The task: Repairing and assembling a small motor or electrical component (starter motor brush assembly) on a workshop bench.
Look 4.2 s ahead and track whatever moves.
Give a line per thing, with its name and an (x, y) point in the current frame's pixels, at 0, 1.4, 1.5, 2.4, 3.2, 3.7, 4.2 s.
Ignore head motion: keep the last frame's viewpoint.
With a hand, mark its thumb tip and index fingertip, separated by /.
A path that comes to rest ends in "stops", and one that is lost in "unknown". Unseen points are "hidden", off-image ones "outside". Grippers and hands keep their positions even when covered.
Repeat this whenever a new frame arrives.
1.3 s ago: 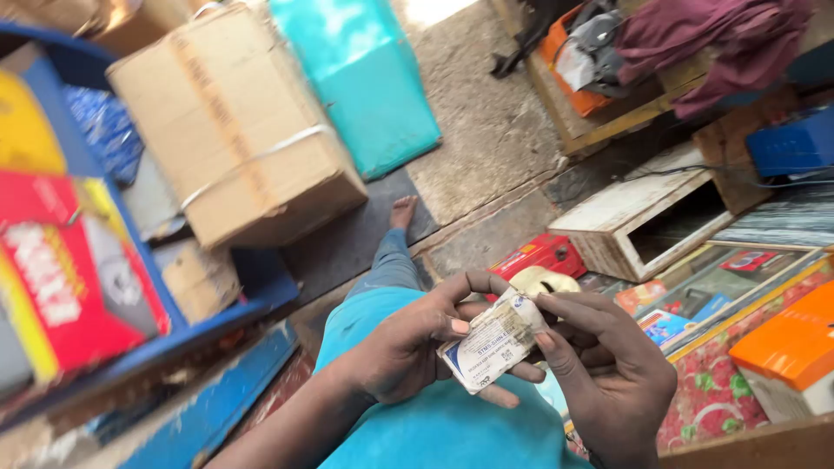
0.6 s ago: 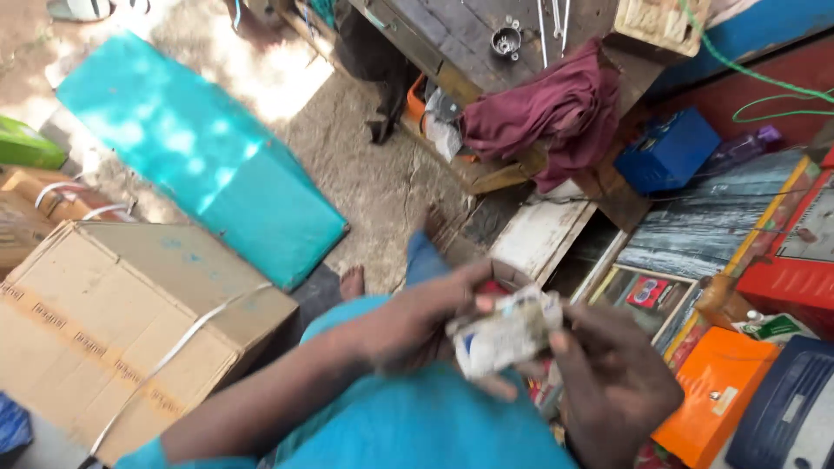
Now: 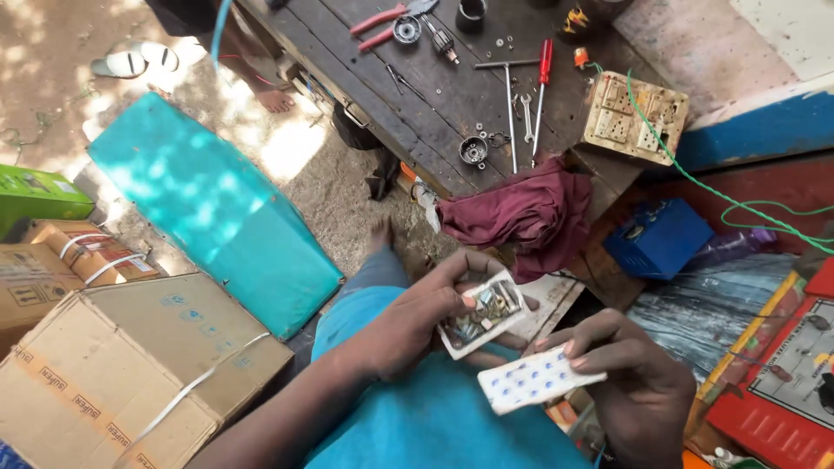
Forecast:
small white plastic parts box: (482, 314) (409, 79) (414, 68) (505, 78) (531, 124) (533, 126) (424, 152)
white labelled box lid: (541, 378) (454, 103) stops
small carbon brush with wire: hidden hidden hidden hidden hidden (546, 107) (609, 141)
left hand: (471, 306)/(505, 277) (398, 50)/(419, 58) (402, 39)/(423, 45) (493, 69)/(529, 56) (519, 115)/(559, 104) (528, 122)/(557, 102) (414, 161)/(435, 136)
right hand: (569, 364)/(576, 369) (529, 143)/(530, 132) (534, 159)/(533, 153) (540, 92)/(551, 54) (560, 127)/(572, 96) (533, 135)/(548, 114) (624, 144)/(631, 144)

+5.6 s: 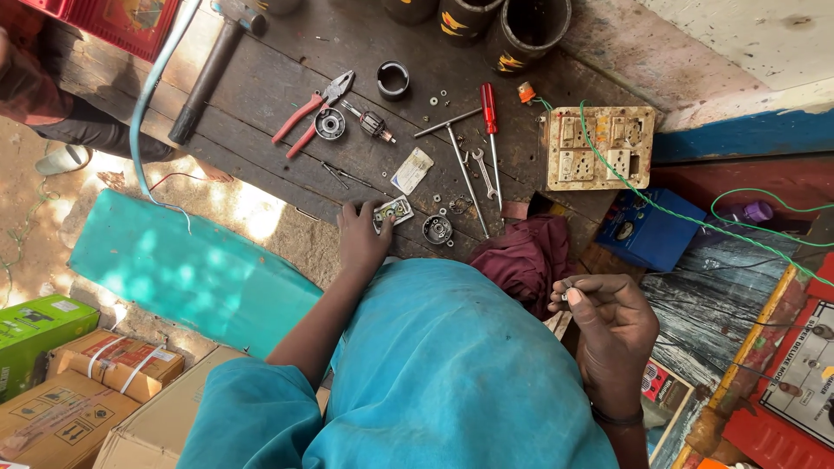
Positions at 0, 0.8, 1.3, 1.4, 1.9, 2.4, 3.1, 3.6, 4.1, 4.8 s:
yellow brush holder plate: hidden hidden hidden hidden hidden hidden hidden (396, 230) (414, 241) (454, 269)
worn dark brush holder plate: (459, 206) (459, 206) (459, 206) (459, 206) (459, 206) (459, 206) (459, 206) (459, 206) (462, 249) (460, 299)
left hand: (392, 219)/(379, 203) (394, 232)/(381, 204) (388, 241)/(380, 208) (386, 240)/(378, 208) (382, 241)/(375, 207) (390, 233)/(381, 217) (382, 224)/(377, 219) (381, 239)/(384, 230) (400, 261)/(405, 244) (433, 291)/(444, 272)
right hand: (574, 292)/(579, 284) (538, 255)/(533, 280) (391, 215)/(400, 208) (394, 215)/(405, 208) (401, 216)/(412, 210) (403, 217)/(412, 214) (475, 203)/(475, 207) (476, 211)/(475, 197) (491, 243)/(486, 230) (489, 308)/(487, 288)

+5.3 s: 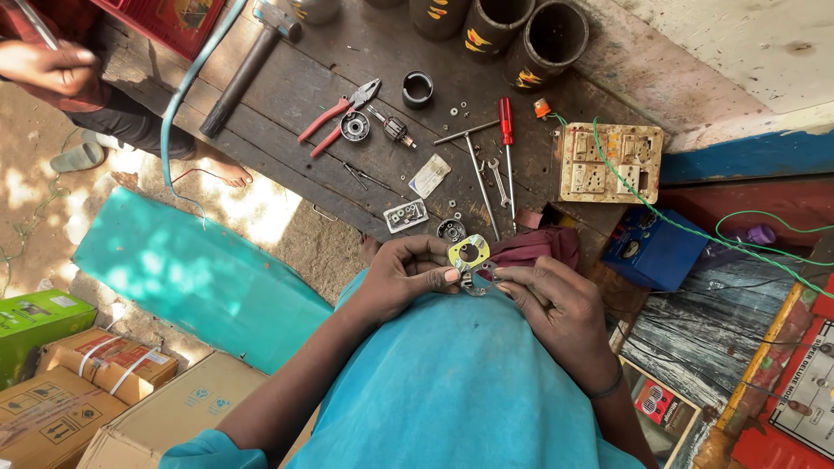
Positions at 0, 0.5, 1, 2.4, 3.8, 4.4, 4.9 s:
yellow brush holder plate: (469, 251) (468, 254) (467, 254) (432, 243) (518, 262) (513, 306) (506, 307)
round metal motor end cap with mounting ears: (451, 232) (451, 232) (451, 232) (451, 232) (469, 242) (494, 310) (488, 308)
worn dark brush holder plate: (474, 280) (473, 281) (474, 281) (474, 247) hidden (474, 262) (474, 262)
left hand: (450, 273)/(458, 257) (451, 277)/(457, 258) (452, 277)/(459, 257) (427, 253)/(426, 250) (467, 259)/(466, 222) (484, 332)/(518, 283) (473, 332)/(512, 276)
right hand: (502, 288)/(499, 268) (500, 290)/(500, 269) (501, 288)/(502, 269) (486, 247)/(486, 239) (536, 268)/(529, 268) (540, 315)/(531, 308) (533, 315)/(522, 310)

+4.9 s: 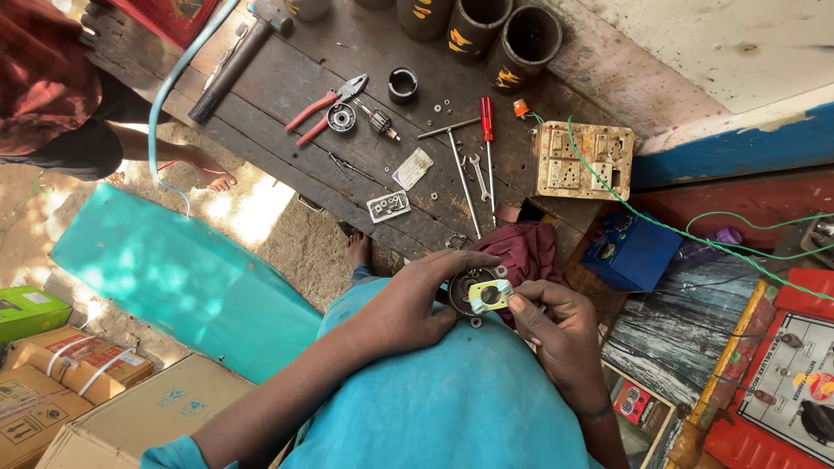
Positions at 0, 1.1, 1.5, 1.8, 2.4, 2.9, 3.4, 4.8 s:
yellow brush holder plate: (490, 294) (481, 332) (487, 337) (488, 336) (488, 288) (486, 287) (486, 284) (485, 279)
round metal motor end cap with mounting ears: (472, 290) (476, 275) (479, 277) (484, 279) stops
small carbon brush with wire: hidden (526, 326) (547, 336) (553, 335) hidden hidden hidden hidden
left hand: (457, 314)/(495, 259) (467, 255)/(501, 246) (473, 255)/(504, 245) (476, 259)/(507, 245) (476, 268)/(507, 253) (470, 295)/(506, 254) (480, 299)/(511, 264) (471, 287)/(505, 255)
right hand: (516, 301)/(505, 298) (487, 347)/(477, 310) (501, 349)/(506, 334) (504, 345)/(507, 331) (502, 300)/(508, 280) (499, 298)/(505, 277) (502, 293)/(505, 276) (519, 298)/(520, 279)

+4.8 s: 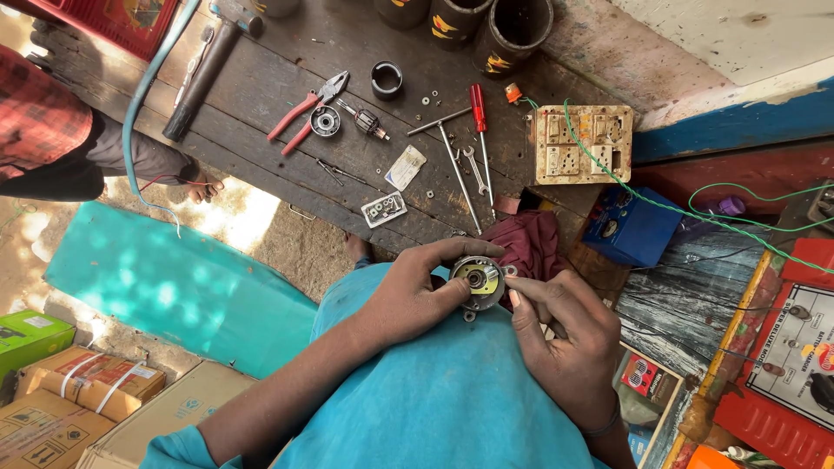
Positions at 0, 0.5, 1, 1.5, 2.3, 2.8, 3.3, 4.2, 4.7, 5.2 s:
yellow brush holder plate: (477, 278) (477, 276) (474, 277) (478, 279) (481, 278) (478, 276) (480, 277) (476, 277) (500, 283) (484, 273)
round metal motor end cap with mounting ears: (477, 283) (477, 280) (475, 281) (479, 282) (480, 281) (480, 280) (479, 281) (476, 282) (465, 267) (479, 264)
left hand: (462, 288)/(495, 251) (471, 289)/(495, 244) (472, 292)/(495, 246) (468, 296)/(497, 249) (472, 286)/(498, 245) (470, 283)/(497, 245) (470, 284)/(498, 246) (474, 279)/(501, 243) (451, 259)/(475, 232) (466, 298)/(477, 223)
right hand: (513, 295)/(513, 275) (501, 291)/(499, 270) (496, 294)/(491, 272) (497, 303)/(495, 280) (497, 303)/(496, 282) (497, 301)/(496, 280) (497, 300)/(495, 276) (491, 293)/(493, 274) (515, 303)/(520, 292) (492, 302)/(502, 283)

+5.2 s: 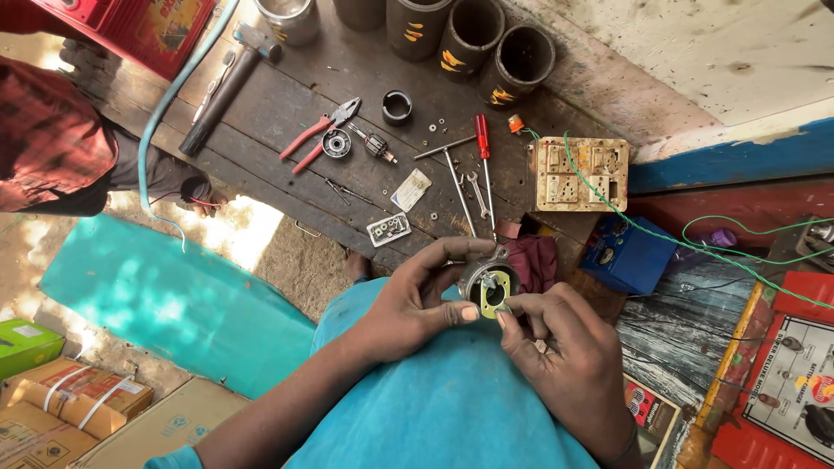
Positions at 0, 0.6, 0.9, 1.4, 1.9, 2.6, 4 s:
yellow brush holder plate: (494, 293) (462, 303) (471, 302) (478, 268) (449, 225) (460, 231) (460, 231)
round metal motor end cap with mounting ears: (489, 284) (488, 292) (490, 296) (465, 262) (401, 257) (429, 251) (420, 242)
worn dark brush holder plate: (459, 255) (459, 255) (459, 255) (459, 255) (459, 255) (459, 255) (458, 277)
left hand: (475, 317)/(487, 244) (479, 334)/(496, 257) (482, 337)/(497, 264) (465, 296)/(463, 229) (396, 263)/(395, 240) (422, 253)/(422, 232) (432, 287)/(463, 252)
right hand: (499, 321)/(510, 304) (489, 317)/(502, 305) (492, 314)/(503, 310) (518, 298)/(522, 289) (464, 239)/(471, 237) (475, 261)/(482, 261) (515, 295)/(508, 269)

